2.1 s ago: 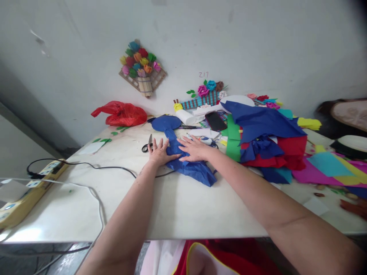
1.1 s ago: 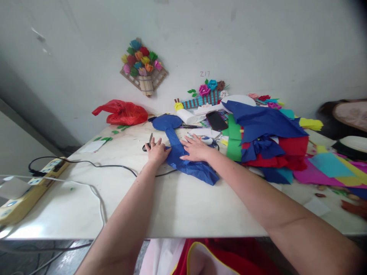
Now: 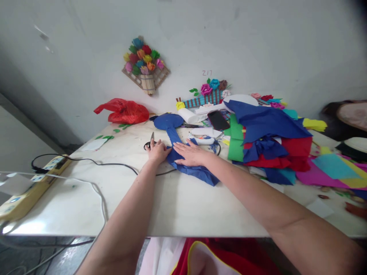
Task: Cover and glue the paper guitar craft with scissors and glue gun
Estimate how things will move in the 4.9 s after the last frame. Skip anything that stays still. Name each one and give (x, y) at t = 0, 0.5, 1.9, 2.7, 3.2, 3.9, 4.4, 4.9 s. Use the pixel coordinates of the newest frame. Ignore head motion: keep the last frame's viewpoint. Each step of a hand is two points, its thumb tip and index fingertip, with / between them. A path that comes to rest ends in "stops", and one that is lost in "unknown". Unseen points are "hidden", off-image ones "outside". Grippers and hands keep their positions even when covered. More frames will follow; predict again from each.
left hand: (172, 148)/(167, 152) (170, 148)/(165, 146) (180, 155)/(178, 141) (180, 160)/(180, 147) (179, 158)/(180, 148) (175, 148)/(169, 138) stops
right hand: (176, 162)/(173, 148) (180, 151)/(177, 136) (189, 153)/(180, 141) (191, 154)/(178, 143) (191, 154)/(180, 143) (190, 155)/(176, 145) (190, 156)/(177, 147) (188, 158)/(175, 149)

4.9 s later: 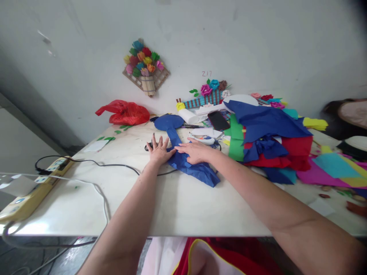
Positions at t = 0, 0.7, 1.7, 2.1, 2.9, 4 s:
left hand: (176, 148)/(168, 138) (174, 147)/(167, 138) (175, 144)/(165, 137) (179, 147)/(167, 137) (182, 146)/(170, 135) (189, 154)/(186, 144)
right hand: (188, 158)/(175, 150) (188, 158)/(173, 150) (187, 157)/(184, 149) (187, 162)/(183, 153) (189, 146)/(186, 138) (191, 146)/(187, 138)

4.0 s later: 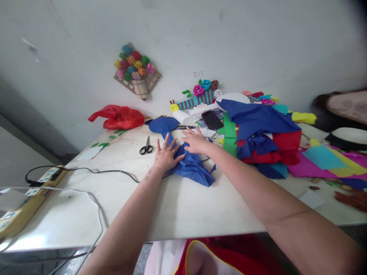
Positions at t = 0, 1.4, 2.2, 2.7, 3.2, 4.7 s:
left hand: (184, 155)/(181, 145) (156, 145)/(154, 141) (168, 146)/(160, 141) (170, 146)/(160, 140) (173, 150)/(160, 141) (170, 147)/(159, 141)
right hand: (185, 147)/(181, 140) (179, 155)/(178, 147) (179, 159)/(177, 150) (178, 160)/(177, 152) (178, 161)/(177, 152) (176, 158)/(176, 148)

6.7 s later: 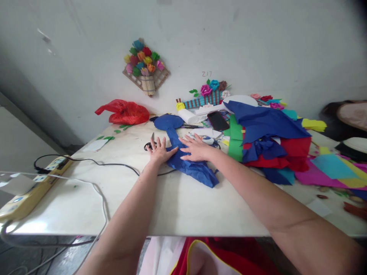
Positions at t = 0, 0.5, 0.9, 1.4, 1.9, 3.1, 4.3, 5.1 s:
left hand: (178, 148)/(164, 138) (176, 147)/(163, 139) (172, 145)/(163, 139) (174, 146)/(163, 139) (153, 133)/(159, 129) (170, 133)/(179, 132) (166, 135)/(175, 138) (163, 131)/(181, 130)

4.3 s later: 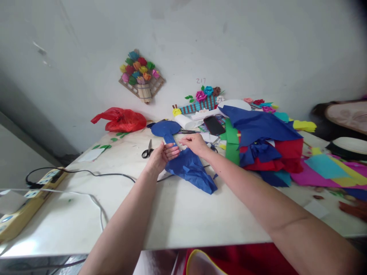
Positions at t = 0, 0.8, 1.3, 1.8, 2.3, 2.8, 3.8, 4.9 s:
left hand: (164, 142)/(173, 145) (161, 139)/(178, 137) (168, 138)/(187, 136) (165, 137)/(185, 137) (170, 141)/(192, 149) (175, 143)/(195, 154) (164, 140)/(166, 142) unknown
right hand: (179, 140)/(180, 144) (179, 138)/(176, 139) (186, 136)/(185, 138) (196, 127)/(196, 130) (188, 134)/(186, 135) (177, 140)/(174, 144) (189, 132)/(190, 134) (187, 137)/(188, 141)

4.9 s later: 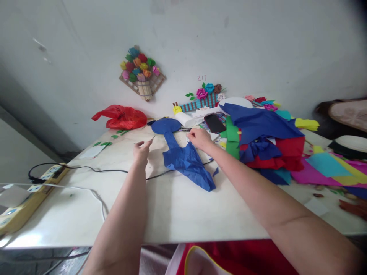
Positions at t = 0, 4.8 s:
blue paper-covered guitar craft: (181, 157) (180, 142)
right hand: (187, 135)/(188, 138) (180, 135)/(180, 132)

